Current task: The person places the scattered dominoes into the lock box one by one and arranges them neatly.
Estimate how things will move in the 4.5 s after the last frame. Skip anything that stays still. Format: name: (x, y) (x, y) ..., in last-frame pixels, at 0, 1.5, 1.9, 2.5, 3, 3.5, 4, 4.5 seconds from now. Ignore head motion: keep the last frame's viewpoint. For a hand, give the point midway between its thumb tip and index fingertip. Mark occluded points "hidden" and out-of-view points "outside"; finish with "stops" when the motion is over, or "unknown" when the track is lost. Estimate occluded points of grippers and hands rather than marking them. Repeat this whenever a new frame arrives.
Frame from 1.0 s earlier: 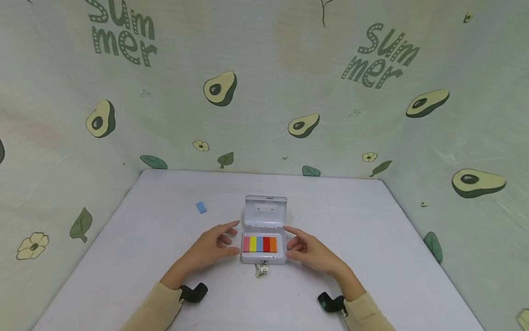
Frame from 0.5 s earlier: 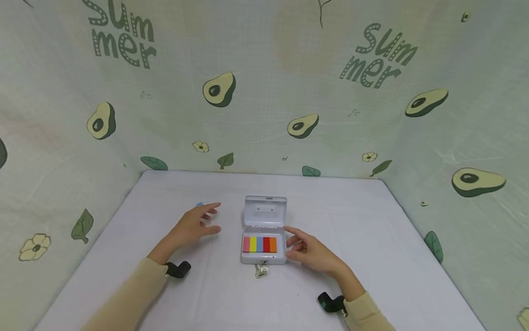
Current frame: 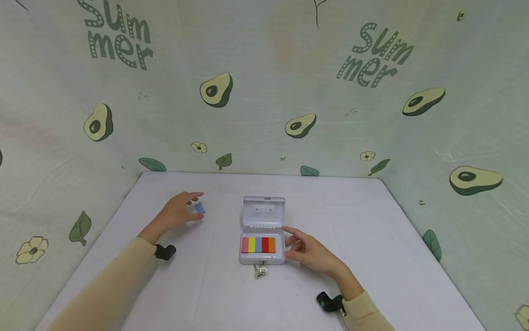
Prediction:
light blue domino: (199, 208) (200, 208) (200, 208) (202, 207) (219, 206) (237, 213) (254, 222) (263, 230)
left hand: (201, 206) (198, 211) (199, 211) (202, 210) (218, 209) (237, 218) (256, 227) (265, 235)

